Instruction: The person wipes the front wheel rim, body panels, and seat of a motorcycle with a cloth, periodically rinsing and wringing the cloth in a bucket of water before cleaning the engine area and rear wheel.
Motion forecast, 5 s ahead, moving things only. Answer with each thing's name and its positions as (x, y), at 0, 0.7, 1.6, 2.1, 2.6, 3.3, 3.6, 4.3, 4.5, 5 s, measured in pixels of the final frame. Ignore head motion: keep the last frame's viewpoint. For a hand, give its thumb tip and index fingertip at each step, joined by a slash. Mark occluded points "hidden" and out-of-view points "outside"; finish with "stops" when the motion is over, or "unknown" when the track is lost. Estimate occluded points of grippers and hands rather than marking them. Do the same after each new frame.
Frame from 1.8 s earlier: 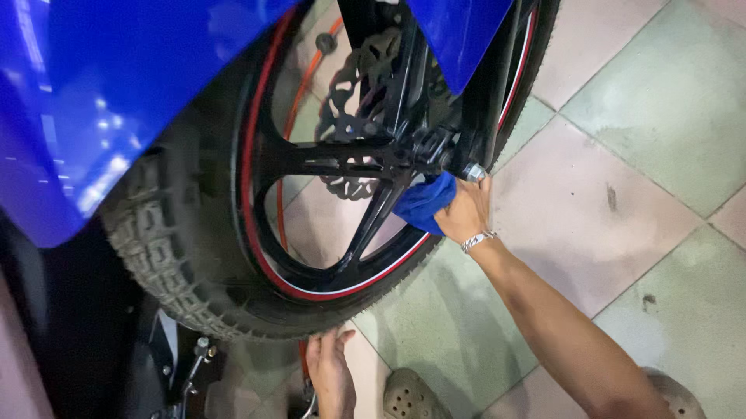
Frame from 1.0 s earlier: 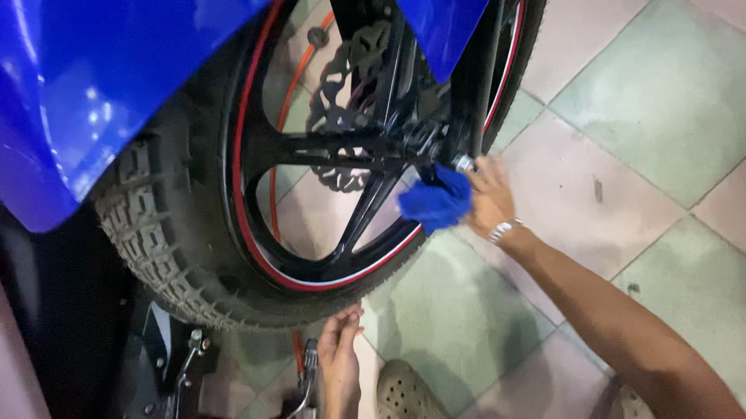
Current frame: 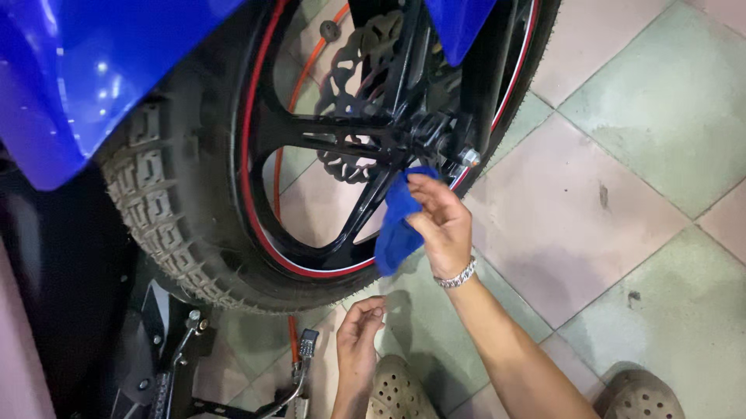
blue cleaning cloth: (401, 221) (431, 242) (409, 239) (412, 233) (409, 230) (400, 218) (409, 188) (376, 250) (381, 234) (414, 255)
left hand: (379, 312)/(383, 303) (327, 310)/(325, 304) (358, 192)/(376, 198) (371, 170)/(384, 187) (364, 189)/(381, 192) (368, 207)/(385, 205) (384, 201)/(401, 199) (348, 204)/(361, 204) (308, 210)/(313, 198) (403, 316)/(370, 288)
right hand: (418, 215)/(417, 183) (444, 216)/(446, 216) (388, 185)/(407, 177) (389, 187)/(393, 176) (394, 195)/(396, 189) (389, 194)/(391, 205) (413, 164)/(412, 170) (373, 243)/(387, 244) (367, 223)/(376, 216) (409, 239)/(408, 231)

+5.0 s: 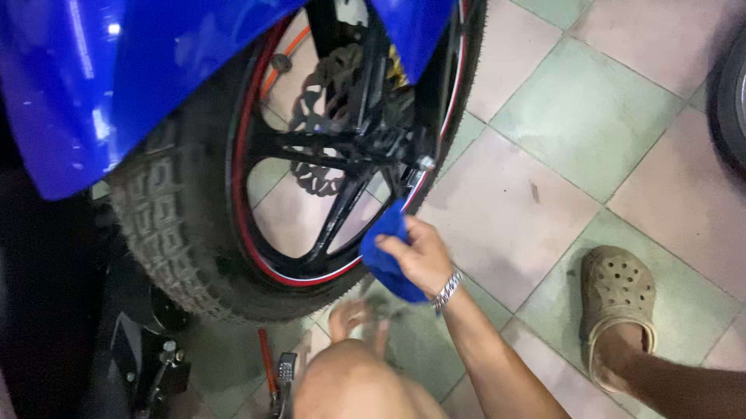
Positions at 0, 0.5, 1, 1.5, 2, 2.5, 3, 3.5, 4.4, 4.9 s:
blue cleaning cloth: (387, 256) (408, 269) (405, 292) (413, 268) (408, 269) (477, 148) (420, 187) (369, 247) (467, 74) (395, 206)
motorcycle front wheel with red-striped rim: (315, 149) (315, 149) (323, 148) (311, 143) (307, 140) (301, 151) (301, 159) (310, 161) stops
left hand: (382, 318)/(347, 296) (401, 307)/(396, 278) (372, 270)/(358, 257) (188, 305)/(110, 272) (321, 302)/(305, 317) (270, 310)/(229, 283) (293, 304)/(249, 288) (288, 293)/(239, 279) stops
right hand: (380, 242)/(379, 235) (395, 275)/(388, 255) (416, 269)/(408, 269) (435, 240)/(428, 234) (450, 253)/(430, 246) (494, 136)/(508, 111) (404, 209)/(416, 186) (371, 269)/(370, 249) (457, 132)/(453, 92) (399, 182)/(409, 166)

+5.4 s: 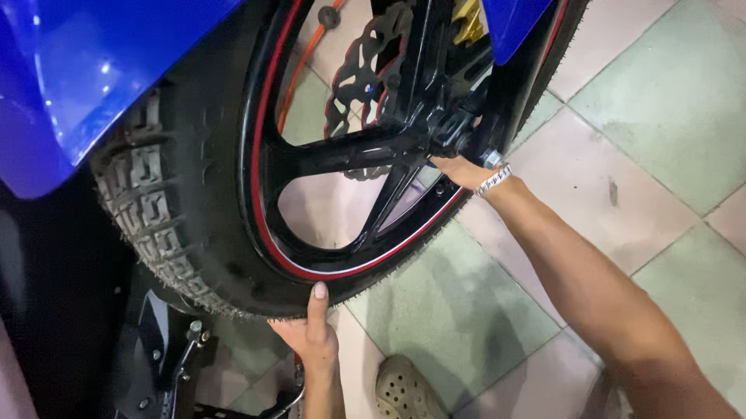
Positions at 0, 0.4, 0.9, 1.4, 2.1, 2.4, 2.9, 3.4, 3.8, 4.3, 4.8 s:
blue cleaning cloth: (447, 179) (449, 167) (427, 181) (373, 209) (426, 75) (391, 200) (400, 260) (401, 247) (413, 303) (543, 293) hidden
motorcycle front wheel with red-striped rim: (350, 142) (341, 155) (344, 179) (337, 174) (352, 179) (386, 169) (466, 175) (441, 153) (469, 130) stops
left hand: (322, 289)/(276, 269) (325, 288)/(274, 265) (321, 287)/(258, 268) (325, 284)/(267, 265) (328, 285)/(264, 270) (325, 285)/(264, 272) (337, 299)/(276, 283) (350, 287)/(296, 285) (382, 288)/(363, 274) (573, 312)/(553, 316) unknown
right hand: (434, 160)/(428, 144) (464, 184)/(475, 170) (385, 201)/(399, 203) (387, 240)/(375, 201) (381, 80)/(453, 12) (344, 246)/(355, 194) (400, 291)/(394, 264) (402, 266)/(402, 236) (408, 278)/(413, 281) (574, 256)/(542, 251) unknown

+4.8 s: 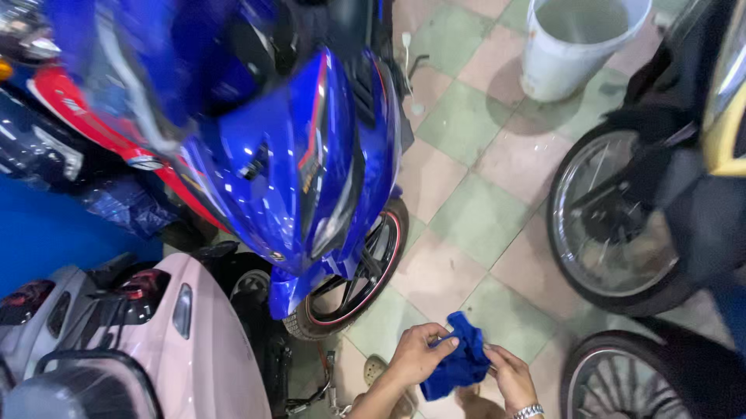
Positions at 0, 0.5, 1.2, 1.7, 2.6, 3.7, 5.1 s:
blue cleaning cloth: (457, 358) (484, 267) (348, 121) (280, 168) (240, 191) (330, 278) (380, 76)
left hand: (456, 341)/(448, 339) (487, 295)/(480, 281) (275, 134)/(271, 135) (324, 97)/(289, 101) (237, 188)/(199, 194) (349, 296)/(346, 276) (425, 118)/(405, 107)
right hand: (487, 350)/(483, 348) (532, 282)/(537, 267) (424, 121)/(407, 107) (399, 89)/(392, 89) (384, 123)/(383, 126) (472, 160)/(470, 158) (365, 80)/(367, 50)

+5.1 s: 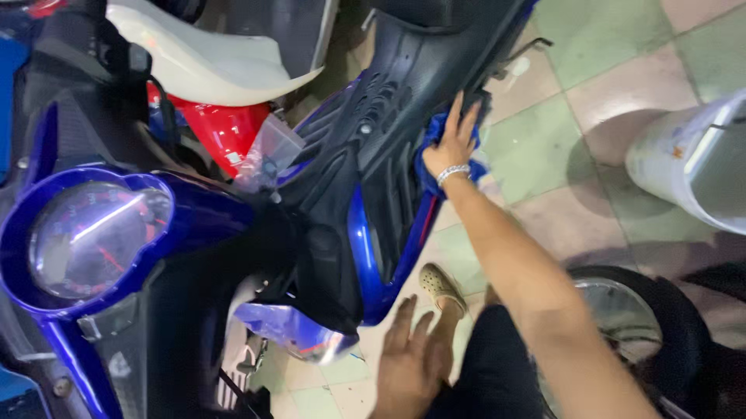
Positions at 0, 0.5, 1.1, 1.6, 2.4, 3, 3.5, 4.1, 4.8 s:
blue cleaning cloth: (449, 151) (445, 171) (441, 154) (373, 237) (327, 248) (412, 274) (482, 95) (550, 206) outside
left hand: (438, 349)/(427, 313) (453, 335)/(438, 300) (480, 345)/(469, 320) (474, 352)/(463, 327) (466, 357)/(458, 348) (500, 350)/(489, 331) (477, 341)/(462, 322) (591, 250)/(579, 251) outside
right hand: (428, 144)/(451, 105) (431, 156)/(438, 159) (425, 180)/(446, 145) (381, 280)/(375, 243) (351, 285)/(338, 276) (435, 269)/(406, 267) (457, 94)/(469, 114) (549, 199)/(536, 198) outside

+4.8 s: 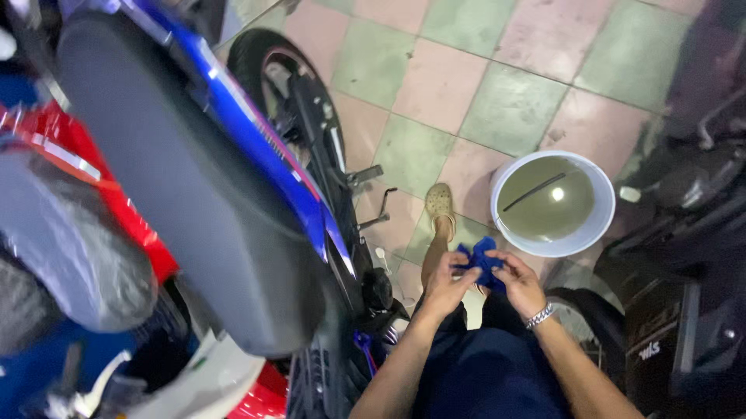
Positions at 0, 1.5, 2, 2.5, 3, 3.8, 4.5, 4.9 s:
blue cleaning cloth: (481, 264) (277, 142) (284, 169) (298, 159) (502, 197) (549, 210) (522, 211) (534, 212)
left hand: (475, 272)/(463, 260) (309, 230)/(302, 216) (252, 203)/(247, 190) (300, 160)/(292, 145) (487, 202)/(493, 181) (550, 201)/(548, 200) (526, 197)/(529, 190) (551, 196)/(541, 192)
right hand: (493, 269)/(489, 248) (253, 104)/(257, 95) (277, 173)/(289, 135) (299, 173)/(303, 150) (504, 202)/(525, 187) (545, 215)/(551, 216) (524, 210)/(527, 220) (543, 223)/(535, 229)

